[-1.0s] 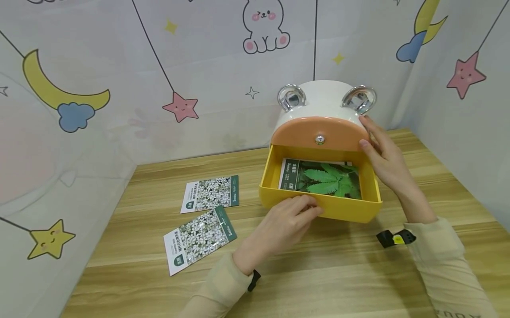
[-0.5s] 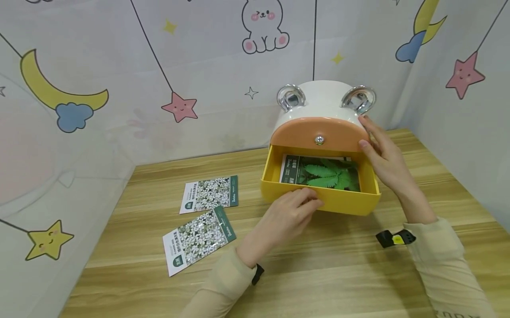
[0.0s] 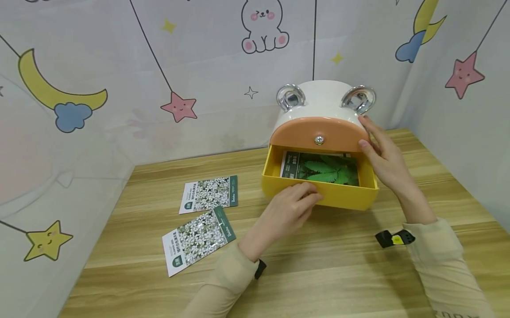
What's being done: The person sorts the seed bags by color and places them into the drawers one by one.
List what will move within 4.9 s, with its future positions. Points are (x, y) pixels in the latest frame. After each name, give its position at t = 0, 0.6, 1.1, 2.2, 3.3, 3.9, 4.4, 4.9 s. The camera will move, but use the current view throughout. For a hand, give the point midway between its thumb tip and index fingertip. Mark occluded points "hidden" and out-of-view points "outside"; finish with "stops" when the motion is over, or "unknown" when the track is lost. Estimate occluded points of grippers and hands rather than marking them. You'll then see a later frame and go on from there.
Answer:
yellow drawer: (320, 182) (320, 178) (320, 175) (319, 169) (319, 164) stops
left hand: (313, 200) (314, 193) (314, 187) (314, 177) (313, 170) stops

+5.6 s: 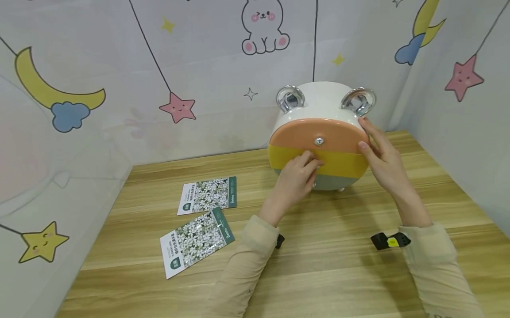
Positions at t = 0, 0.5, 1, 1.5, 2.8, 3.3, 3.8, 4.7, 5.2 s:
left hand: (315, 167) (312, 174) (311, 180) (312, 187) (312, 190) (316, 191) (316, 192) (315, 199) (315, 202)

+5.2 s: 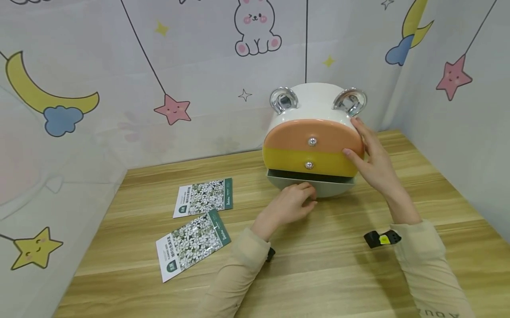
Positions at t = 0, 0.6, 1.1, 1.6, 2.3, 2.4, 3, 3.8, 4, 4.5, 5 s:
gray-green drawer: (312, 185) (311, 186) (311, 188) (311, 191) (311, 193) (311, 194) (311, 197) (311, 199) stops
left hand: (309, 201) (310, 205) (310, 210) (311, 212) (313, 218) (313, 219) (312, 225) (310, 232) (310, 234) (309, 237) (307, 243)

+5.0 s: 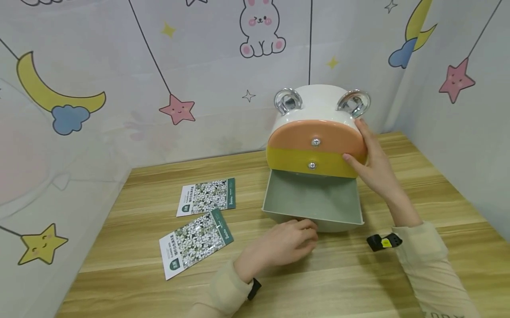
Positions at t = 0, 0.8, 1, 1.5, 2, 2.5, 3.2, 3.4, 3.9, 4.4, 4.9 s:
left hand: (310, 242) (304, 256) (302, 257) (291, 255) (275, 252) (254, 254) (233, 253) (226, 252) (214, 251) (206, 251) (199, 252)
right hand: (343, 139) (356, 148) (349, 158) (331, 179) (308, 200) (286, 220) (258, 247) (252, 250) (237, 252) unknown

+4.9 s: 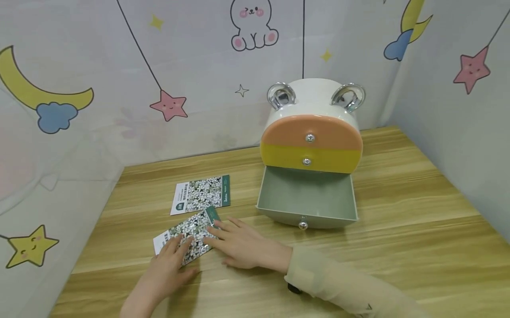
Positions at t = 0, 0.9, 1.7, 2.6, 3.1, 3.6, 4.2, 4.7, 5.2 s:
left hand: (194, 250) (190, 251) (188, 247) (187, 249) (183, 249) (180, 245) (174, 245) stops
right hand: (209, 248) (204, 243) (201, 239) (204, 241) (203, 239) (205, 232) (206, 227) (212, 226) (222, 228)

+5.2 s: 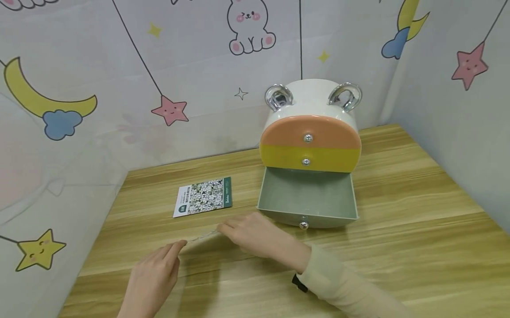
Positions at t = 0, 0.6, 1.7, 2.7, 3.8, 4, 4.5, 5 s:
white-flower seed packet: (200, 238) (210, 237) (232, 226) (270, 208) (299, 194) (301, 194) (306, 193) (307, 191)
left hand: (177, 246) (182, 246) (199, 237) (239, 214) (267, 197) (269, 198) (280, 198) (284, 195)
right hand: (224, 229) (234, 226) (259, 224) (297, 213) (320, 204) (322, 203) stops

